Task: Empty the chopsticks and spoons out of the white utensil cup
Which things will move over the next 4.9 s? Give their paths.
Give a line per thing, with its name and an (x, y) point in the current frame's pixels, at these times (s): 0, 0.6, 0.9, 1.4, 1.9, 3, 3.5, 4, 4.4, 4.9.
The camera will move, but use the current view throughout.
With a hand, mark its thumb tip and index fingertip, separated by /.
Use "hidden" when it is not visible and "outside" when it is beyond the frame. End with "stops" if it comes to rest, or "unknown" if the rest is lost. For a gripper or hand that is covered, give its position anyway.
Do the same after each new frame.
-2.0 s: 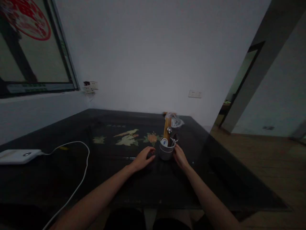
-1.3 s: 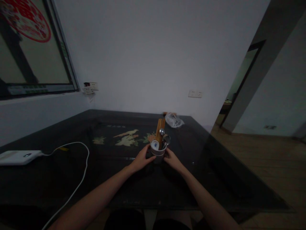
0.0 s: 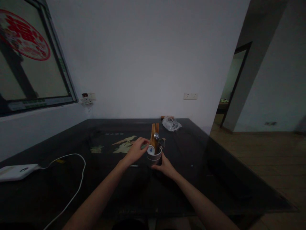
white ceramic spoon: (151, 151) (151, 152) (150, 151) (131, 139) (110, 148) (114, 155) stops
left hand: (149, 146)/(149, 144) (150, 147)/(150, 148) (150, 145)/(150, 146) (128, 132)/(128, 132) (114, 142)/(115, 141) (118, 149)/(119, 147) (118, 149)/(119, 148) (114, 146)/(116, 145) (125, 135)/(126, 133) (153, 143)/(155, 141)

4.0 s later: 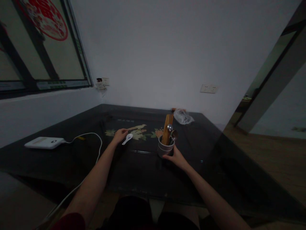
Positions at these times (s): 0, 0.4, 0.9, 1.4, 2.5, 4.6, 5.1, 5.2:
bunch of wooden chopsticks: (166, 130) (166, 130) (167, 130) (163, 128) (131, 136) (131, 144) stops
left hand: (127, 131)/(128, 131) (139, 122)/(140, 121) (166, 133)/(167, 132) (165, 130)/(165, 130) (134, 132)/(133, 133) (134, 136)/(131, 130) (135, 138)/(132, 134) (135, 137)/(132, 135)

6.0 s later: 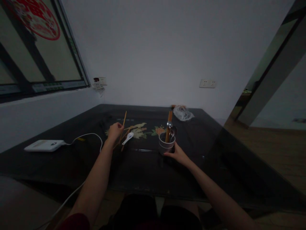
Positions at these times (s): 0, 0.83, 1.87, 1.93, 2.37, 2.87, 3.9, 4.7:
bunch of wooden chopsticks: (121, 134) (123, 140) stops
bunch of chopsticks and metal spoons: (169, 127) (170, 126) (173, 126) (173, 126) (172, 125) (168, 121) (122, 132) (121, 134)
left hand: (124, 127)/(123, 129) (129, 126)/(129, 125) (171, 135)/(170, 130) (171, 135)/(170, 130) (171, 132)/(171, 131) (168, 124)/(170, 126) (128, 129)/(127, 127) (123, 134)/(121, 133)

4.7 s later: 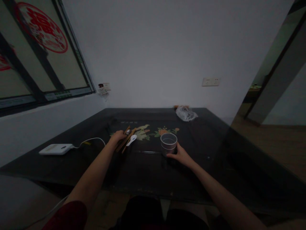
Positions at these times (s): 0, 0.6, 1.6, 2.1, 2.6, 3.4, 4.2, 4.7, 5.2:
white utensil cup: (168, 145) (168, 145) (169, 145) (169, 144) (168, 145) (169, 144) (168, 142) (135, 126) (118, 128)
bunch of chopsticks and metal spoons: (124, 137) (123, 138) (131, 139) (131, 139) (126, 147) stops
left hand: (127, 136)/(124, 136) (123, 134)/(123, 135) (130, 138)/(130, 136) (127, 137)/(127, 135) (132, 136)/(130, 138) (157, 148)/(159, 140) (168, 155)/(165, 138) (136, 136)/(133, 126) (120, 134)/(116, 128)
right hand: (167, 155)/(169, 140) (167, 155)/(169, 140) (166, 155)/(169, 139) (167, 155)/(169, 140) (167, 155)/(169, 140) (167, 156)/(170, 139) (165, 154)/(167, 139) (135, 138)/(139, 127) (118, 136)/(121, 128)

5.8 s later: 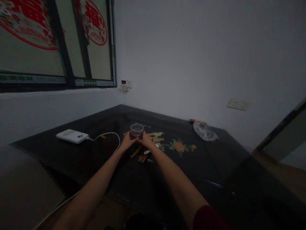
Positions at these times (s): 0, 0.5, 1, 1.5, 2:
left hand: (138, 138)/(134, 131) (138, 139)/(133, 131) (133, 128)/(123, 121) (184, 156)/(184, 160) (187, 171)/(183, 177)
right hand: (137, 141)/(141, 134) (137, 141)/(141, 136) (140, 140)/(144, 130) (186, 163)/(183, 163) (192, 171)/(189, 173)

